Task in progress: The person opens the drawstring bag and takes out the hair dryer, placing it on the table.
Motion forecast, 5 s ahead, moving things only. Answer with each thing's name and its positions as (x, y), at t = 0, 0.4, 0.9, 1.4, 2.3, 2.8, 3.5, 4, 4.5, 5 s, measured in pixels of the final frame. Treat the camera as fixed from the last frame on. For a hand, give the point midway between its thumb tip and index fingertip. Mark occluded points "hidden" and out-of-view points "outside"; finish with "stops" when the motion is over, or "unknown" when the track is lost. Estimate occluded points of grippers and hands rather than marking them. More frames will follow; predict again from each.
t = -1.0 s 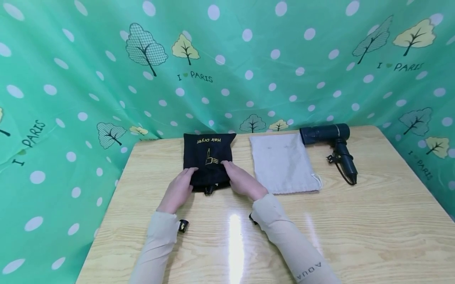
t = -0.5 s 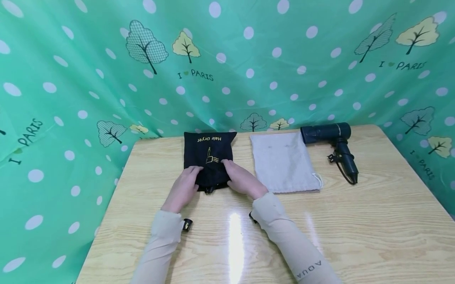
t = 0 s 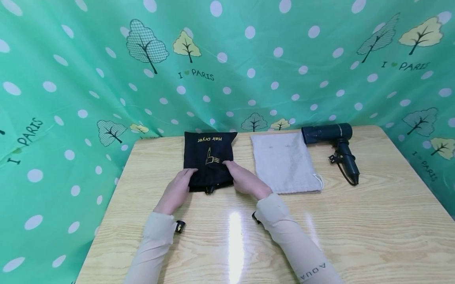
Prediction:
black drawstring bag: (210, 159) (210, 160) (210, 160) (210, 160) (210, 160) (209, 161) (207, 161) (199, 164) (194, 164) (193, 165)
left hand: (188, 177) (185, 178) (188, 178) (184, 179) (187, 180) (191, 176) (192, 182) (194, 187) (196, 189) (198, 191)
right hand: (227, 169) (228, 170) (225, 173) (228, 173) (224, 175) (215, 167) (213, 167) (211, 166) stops

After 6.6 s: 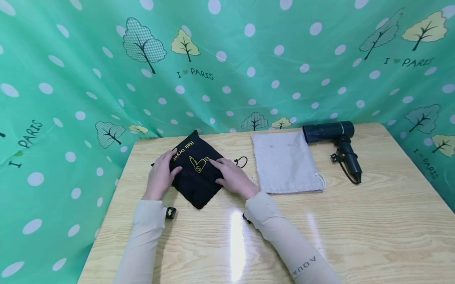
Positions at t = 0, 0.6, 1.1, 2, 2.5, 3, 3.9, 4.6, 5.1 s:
left hand: (174, 158) (171, 163) (169, 166) (168, 171) (168, 172) (159, 164) (160, 160) (156, 161) (154, 162)
right hand: (210, 170) (209, 168) (209, 166) (208, 160) (207, 159) (214, 154) (219, 159) stops

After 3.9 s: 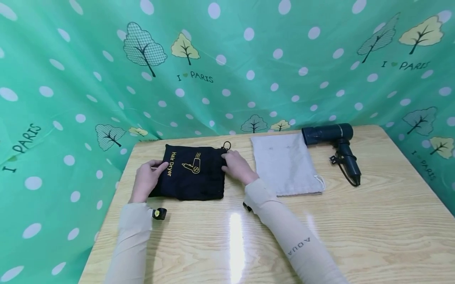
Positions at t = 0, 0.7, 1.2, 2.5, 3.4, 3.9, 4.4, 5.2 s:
black drawstring bag: (190, 172) (188, 172) (187, 173) (191, 172) (189, 173) (186, 173) stops
white hair dryer: hidden hidden hidden (229, 161) (227, 160) (225, 159) (220, 159) (217, 160)
left hand: (160, 162) (156, 163) (153, 164) (150, 163) (153, 166) (148, 165) (142, 164) (168, 168)
right hand: (219, 162) (220, 162) (221, 162) (231, 161) (227, 161) (232, 159) (235, 158) (222, 158)

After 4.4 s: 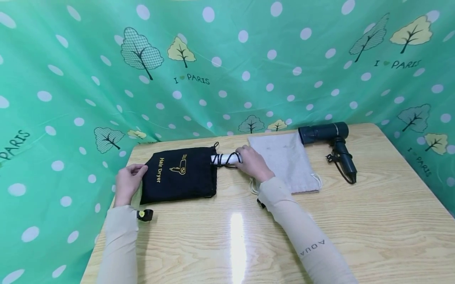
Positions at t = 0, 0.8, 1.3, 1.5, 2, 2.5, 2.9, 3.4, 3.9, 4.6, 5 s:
left hand: (140, 165) (167, 169) (166, 171) (165, 172) (162, 172) (161, 173) (169, 166) (175, 166) (173, 167) (168, 169) (162, 170)
right hand: (233, 158) (220, 158) (220, 159) (222, 158) (227, 158) (230, 161) (225, 159) (222, 160) (224, 160) (230, 161) (231, 161)

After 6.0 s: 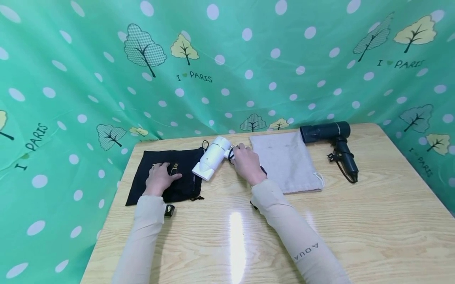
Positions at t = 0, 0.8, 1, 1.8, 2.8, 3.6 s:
white hair dryer: (215, 156) (218, 153) (218, 153) (223, 148) (226, 146) (229, 144)
left hand: (170, 169) (170, 167) (172, 170) (173, 172) (172, 178) (177, 173)

